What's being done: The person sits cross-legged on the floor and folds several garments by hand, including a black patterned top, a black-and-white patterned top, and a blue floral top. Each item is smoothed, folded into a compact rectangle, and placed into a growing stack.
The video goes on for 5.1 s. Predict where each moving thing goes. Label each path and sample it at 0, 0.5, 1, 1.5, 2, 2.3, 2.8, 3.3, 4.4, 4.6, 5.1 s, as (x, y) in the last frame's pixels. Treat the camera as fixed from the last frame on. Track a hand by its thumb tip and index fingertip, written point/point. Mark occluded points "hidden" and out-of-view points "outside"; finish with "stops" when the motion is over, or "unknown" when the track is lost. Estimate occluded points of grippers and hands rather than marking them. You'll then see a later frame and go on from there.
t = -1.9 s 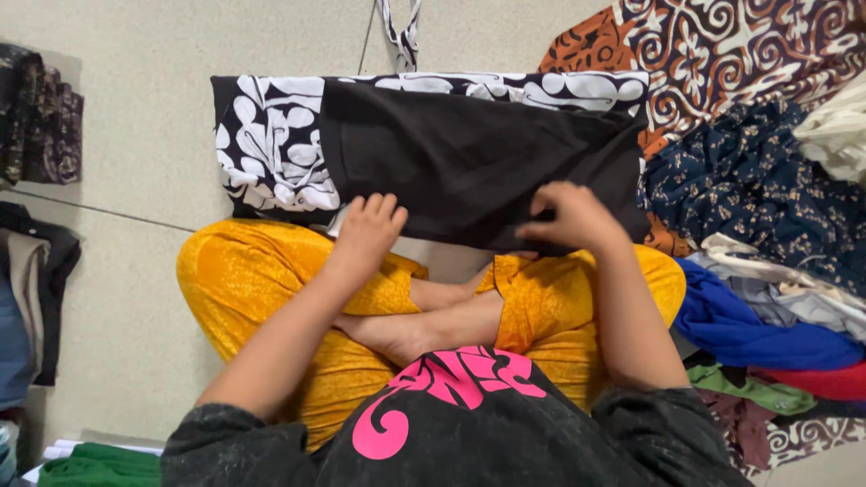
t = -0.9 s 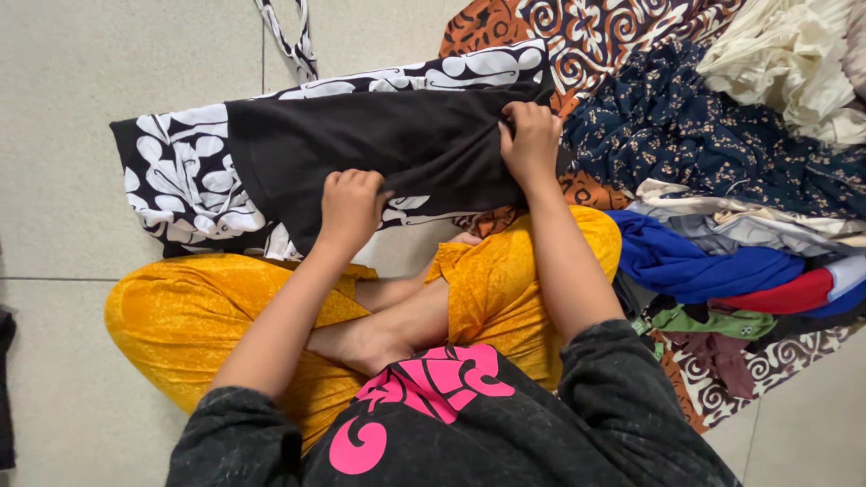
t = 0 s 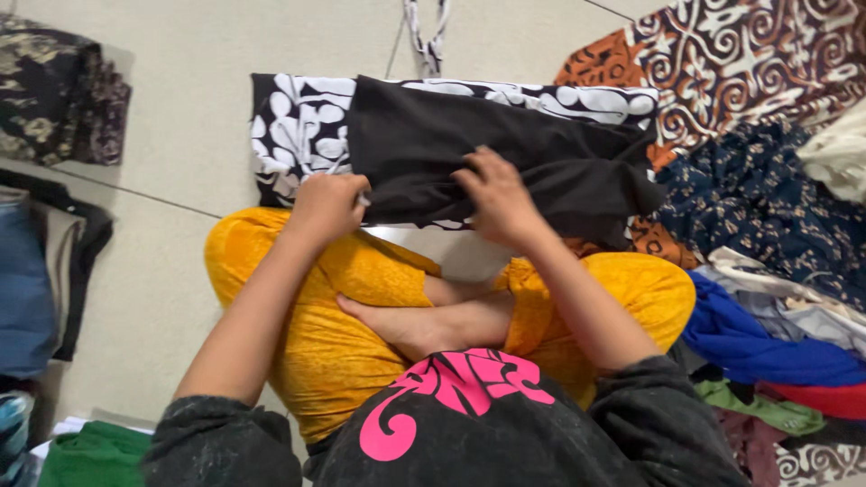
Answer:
black top with white patterned panels: (453, 160) (466, 175) (470, 170) (523, 153) (595, 161) (571, 153) (553, 158) (560, 129) (420, 155) (423, 150) (408, 127)
left hand: (358, 199)/(360, 190) (314, 177)/(279, 160) (329, 189)/(309, 171) (471, 207)/(424, 160) (604, 211)/(609, 165) (591, 193)/(591, 147) (593, 234)/(614, 183) (556, 129)/(547, 143) (475, 238)/(470, 181) (468, 256)/(480, 198) (428, 166)/(432, 155)
right hand: (480, 215)/(465, 177) (417, 188)/(418, 171) (348, 199)/(359, 164) (477, 171)/(416, 164) (688, 178)/(638, 136) (669, 183)/(680, 180) (625, 191)/(612, 205) (653, 196)/(662, 172) (489, 162)/(488, 156) (503, 155)/(492, 156) (448, 228)/(459, 197)

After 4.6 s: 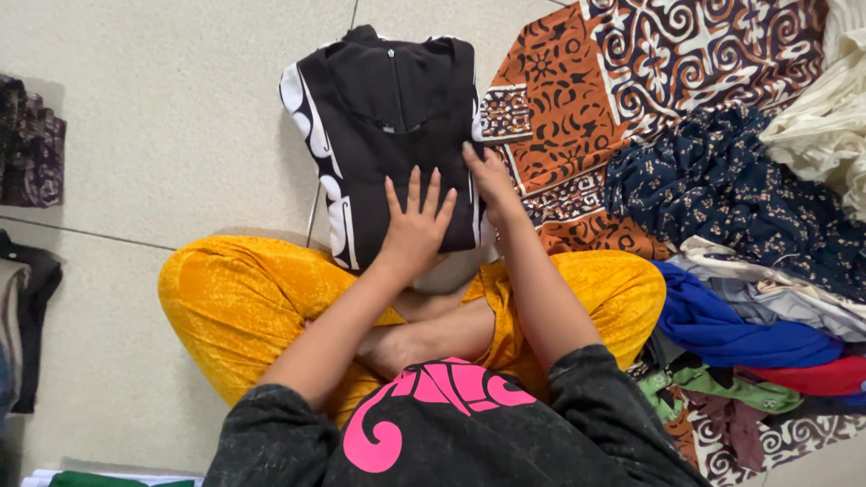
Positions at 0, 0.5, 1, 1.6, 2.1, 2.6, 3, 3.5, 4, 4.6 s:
black top with white patterned panels: (390, 149) (373, 127) (375, 134) (408, 170) (271, 267) hidden outside outside stops
left hand: (446, 253)/(452, 193) (397, 165)/(399, 154) (438, 234)/(431, 178) (367, 173)/(373, 178) (218, 263)/(243, 239) unknown
right hand: (471, 149)/(460, 151) (423, 227)/(431, 194) (490, 187)/(486, 163) (459, 196)/(450, 185) (384, 234)/(370, 217) outside outside outside outside (65, 485)/outside

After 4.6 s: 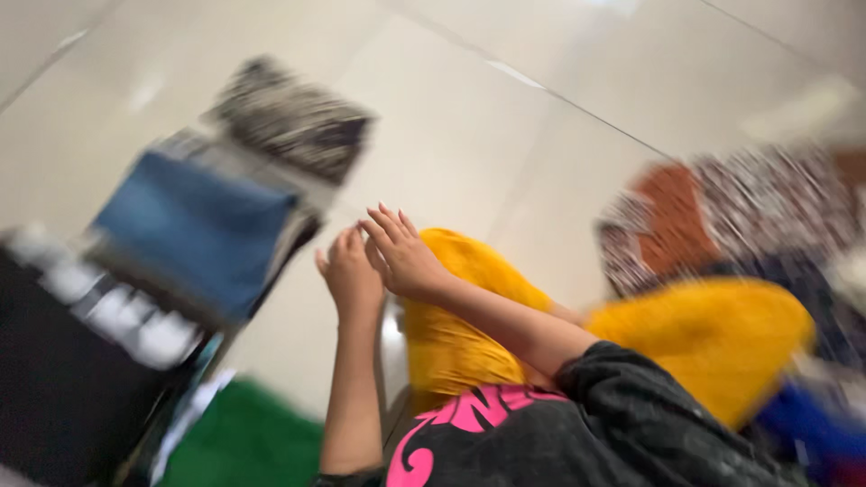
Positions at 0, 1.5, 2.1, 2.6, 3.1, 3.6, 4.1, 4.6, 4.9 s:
blue floral garment: (765, 291) outside (624, 185) (669, 82) (612, 179) (618, 174) (674, 190) (710, 165) (732, 167)
left hand: (367, 242)/(355, 226) (709, 233)/(712, 232) (552, 169)/(533, 165) (541, 54)/(535, 49) (563, 238)/(570, 220) (544, 216)/(538, 213) (554, 210)/(532, 195) (624, 233)/(618, 200) (668, 258)/(675, 227)
right hand: (373, 257)/(363, 220) (809, 298)/outside (605, 251)/(617, 243) (760, 157)/(782, 153) (703, 248)/(720, 253) (603, 242)/(610, 243) (653, 215)/(661, 216) (660, 217)/(639, 210) (709, 245)/(688, 225)

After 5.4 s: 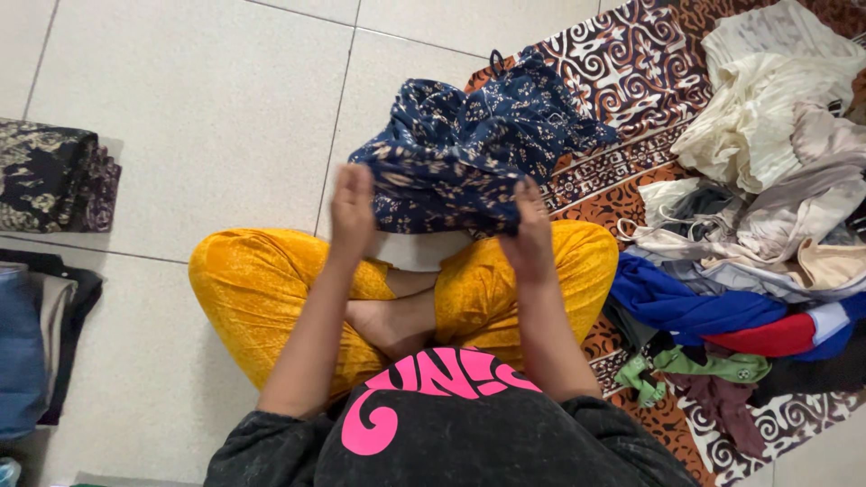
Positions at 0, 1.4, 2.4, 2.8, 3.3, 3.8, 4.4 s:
blue floral garment: (467, 152) (445, 173) (433, 189) (417, 177) (411, 149) (416, 181) (415, 204)
left hand: (362, 171)/(370, 179) (421, 233)/(389, 202) (276, 171)/(282, 144) (400, 202)/(389, 185) (228, 165)/(230, 174) (377, 207)/(371, 204) (400, 225)/(402, 216)
right hand: (520, 185)/(511, 175) (438, 221)/(443, 197) (554, 137)/(555, 138) (411, 198)/(416, 181) (577, 161)/(586, 166) (486, 216)/(488, 211) (449, 228)/(443, 209)

